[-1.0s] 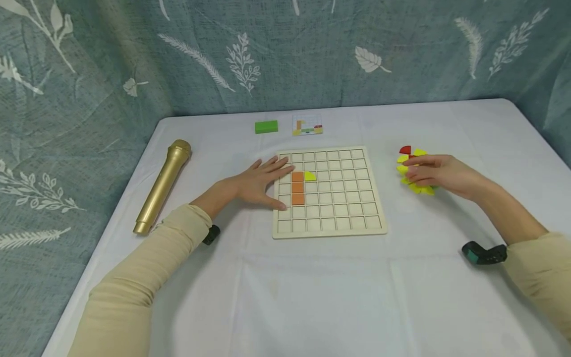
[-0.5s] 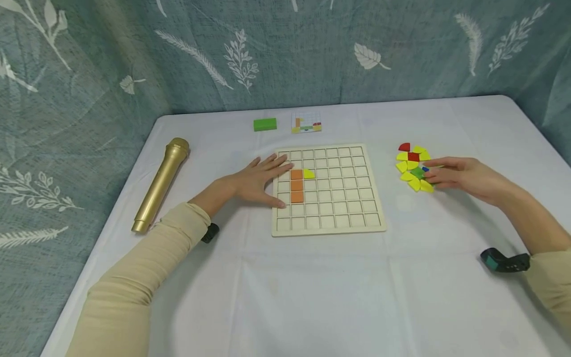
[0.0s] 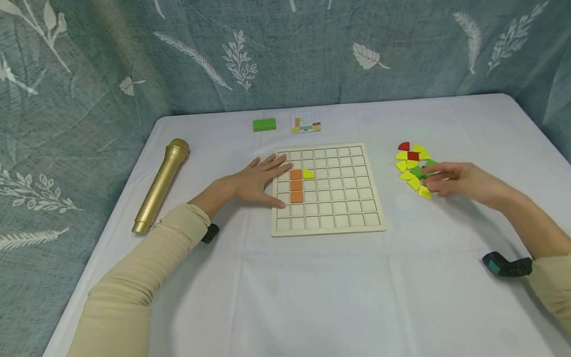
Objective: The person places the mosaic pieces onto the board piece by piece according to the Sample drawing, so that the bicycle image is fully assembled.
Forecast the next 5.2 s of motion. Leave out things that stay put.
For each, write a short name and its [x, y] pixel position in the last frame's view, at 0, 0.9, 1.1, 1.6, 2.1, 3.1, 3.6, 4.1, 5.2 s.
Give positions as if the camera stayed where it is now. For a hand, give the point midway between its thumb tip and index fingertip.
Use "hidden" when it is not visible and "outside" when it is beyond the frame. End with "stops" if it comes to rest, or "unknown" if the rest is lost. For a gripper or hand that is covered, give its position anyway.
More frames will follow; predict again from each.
yellow quarter-circle mosaic piece: [425, 192] [420, 194] [420, 190] [407, 182] [372, 186] [323, 192] [303, 202] [288, 208] [282, 211]
right hand: [407, 179] [399, 191] [398, 190] [390, 182] [355, 185] [306, 194] [289, 200] [278, 206] [270, 206]

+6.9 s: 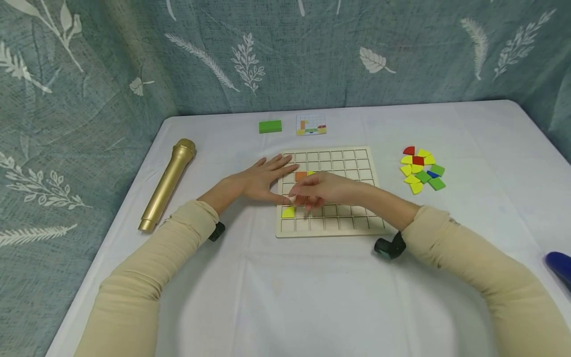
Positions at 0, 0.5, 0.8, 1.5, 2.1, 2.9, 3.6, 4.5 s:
yellow quarter-circle mosaic piece: [417, 187] [417, 187] [417, 187] [417, 187] [415, 188] [401, 186] [401, 186] [383, 184]
right hand: [282, 194] [326, 176] [353, 171] [407, 165] [406, 170] [385, 181] [381, 185] [367, 184]

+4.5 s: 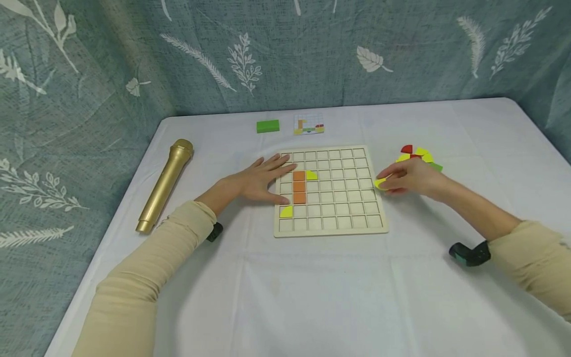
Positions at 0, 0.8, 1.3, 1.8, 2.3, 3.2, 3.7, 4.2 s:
yellow quarter-circle mosaic piece: [380, 183] [318, 213] [293, 224] [286, 223] stops
right hand: [365, 184] [307, 212] [284, 222] [277, 223] [277, 220] [265, 218] [276, 211] [269, 214]

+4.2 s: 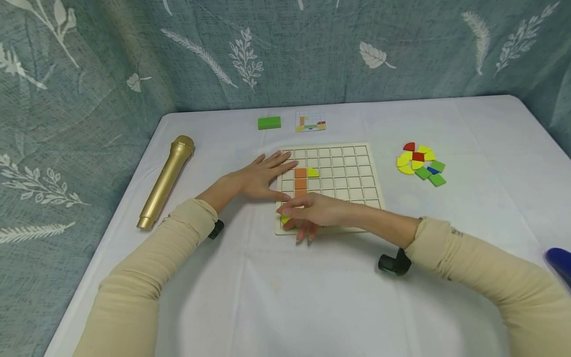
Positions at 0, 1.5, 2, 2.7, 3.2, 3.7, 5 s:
yellow quarter-circle mosaic piece: [406, 170] [406, 170] [406, 170] [396, 173] [398, 172] [381, 173] [321, 198]
right hand: [270, 212] [383, 153] [396, 153] [381, 169] [378, 172] [365, 171] [309, 195]

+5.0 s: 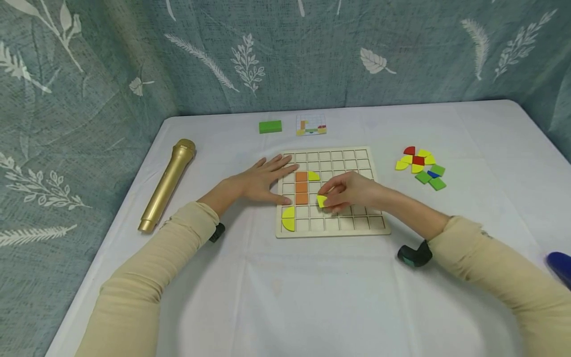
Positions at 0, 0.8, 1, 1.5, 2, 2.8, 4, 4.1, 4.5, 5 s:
yellow quarter-circle mosaic piece: [322, 201] [306, 209] [303, 210] stops
yellow quarter-circle mosaic piece: [402, 166] [402, 166] [402, 166] [402, 166] [402, 166] hidden [393, 166] [391, 167] [385, 165] [386, 164]
right hand: [310, 198] [292, 208] [290, 209] [289, 205] [302, 192] [369, 161] [377, 157] [375, 159] [367, 163] [367, 164]

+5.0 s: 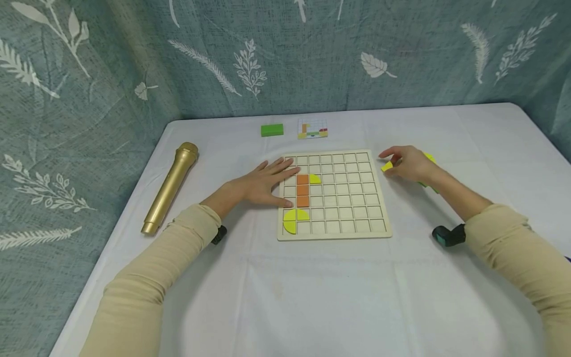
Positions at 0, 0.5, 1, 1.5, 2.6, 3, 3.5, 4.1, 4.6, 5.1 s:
yellow quarter-circle mosaic piece: [387, 167] [382, 168] [364, 186] [340, 207] [304, 225] stops
right hand: [369, 167] [368, 167] [350, 184] [329, 202] [295, 222] [293, 221] [291, 215] [316, 211] [365, 182] [404, 164]

